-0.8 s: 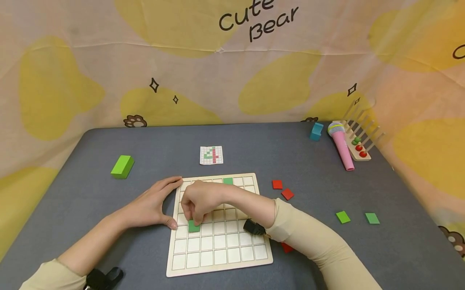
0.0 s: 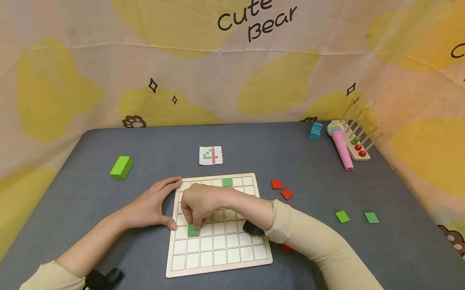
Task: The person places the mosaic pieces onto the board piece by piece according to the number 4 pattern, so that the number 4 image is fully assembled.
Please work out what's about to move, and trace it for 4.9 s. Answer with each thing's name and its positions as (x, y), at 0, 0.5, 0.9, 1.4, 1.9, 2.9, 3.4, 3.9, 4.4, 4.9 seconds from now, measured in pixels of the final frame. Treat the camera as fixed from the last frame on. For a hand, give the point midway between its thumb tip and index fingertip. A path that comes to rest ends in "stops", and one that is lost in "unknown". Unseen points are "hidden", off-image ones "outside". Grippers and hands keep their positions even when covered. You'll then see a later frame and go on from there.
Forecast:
lime green square tile: (342, 217) (342, 217) (342, 217) (342, 217) (342, 217) (343, 217) (336, 208) (323, 195) (298, 185) (270, 187)
right hand: (193, 227) (194, 228) (195, 227) (214, 211) (277, 183) (339, 213) (332, 209) (320, 197) (295, 187) (265, 189)

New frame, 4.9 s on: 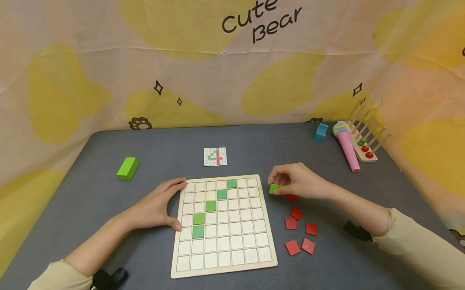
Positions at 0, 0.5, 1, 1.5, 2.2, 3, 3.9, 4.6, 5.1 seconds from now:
lime green square tile: (274, 188) (246, 194) (225, 203) (213, 219) (212, 226) (211, 231) stops
right hand: (269, 190) (242, 194) (224, 202) (212, 216) (213, 223) (211, 227) (256, 177) (285, 176) (291, 179)

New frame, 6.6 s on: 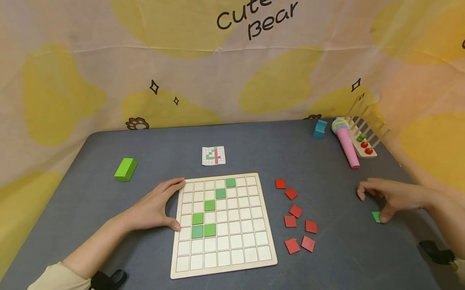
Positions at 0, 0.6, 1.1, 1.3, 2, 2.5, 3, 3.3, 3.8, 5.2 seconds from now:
mint green square tile: (378, 217) (362, 201) (345, 195) (335, 191) (286, 190) (253, 198) (229, 210) (224, 216) (222, 226) (222, 229)
right hand: (370, 210) (361, 201) (344, 194) (331, 191) (283, 190) (249, 195) (226, 208) (222, 213) (220, 223) (235, 184)

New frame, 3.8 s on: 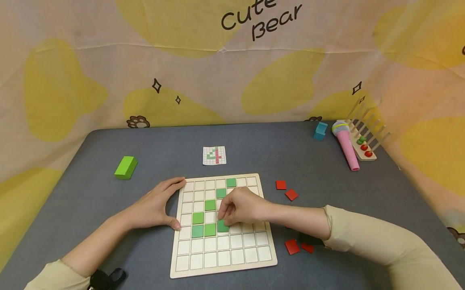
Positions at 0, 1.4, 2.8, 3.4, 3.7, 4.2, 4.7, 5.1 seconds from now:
red square tile: (281, 184) (281, 184) (281, 184) (281, 185) (281, 183) (277, 179) (260, 175) (244, 178)
right hand: (221, 223) (236, 184) (278, 184) (278, 186) (280, 184) (275, 179) (256, 175) (241, 177)

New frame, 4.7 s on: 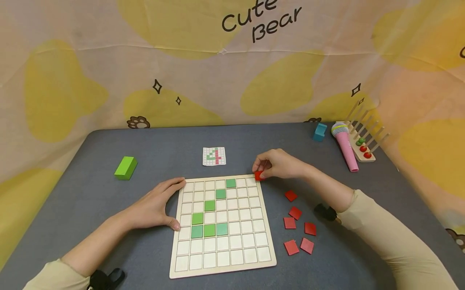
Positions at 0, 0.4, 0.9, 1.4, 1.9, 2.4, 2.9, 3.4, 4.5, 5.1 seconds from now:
red square tile: (259, 176) (244, 179) (233, 187) (232, 192) stops
right hand: (255, 175) (241, 178) (232, 185) (230, 188) (231, 190) (241, 180) (268, 176) (287, 192) (287, 198) (288, 193)

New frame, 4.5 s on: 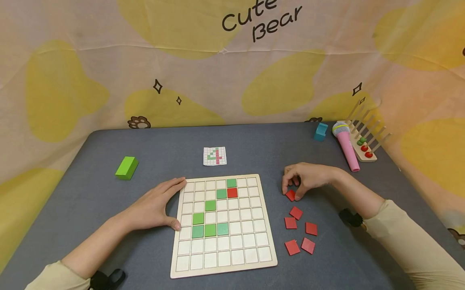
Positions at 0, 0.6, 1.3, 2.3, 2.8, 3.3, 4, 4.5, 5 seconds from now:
red square tile: (291, 195) (292, 191) (266, 185) (233, 203) stops
right hand: (287, 198) (289, 192) (261, 183) (231, 199) (231, 200) (232, 200) (256, 185) (281, 191) (290, 207)

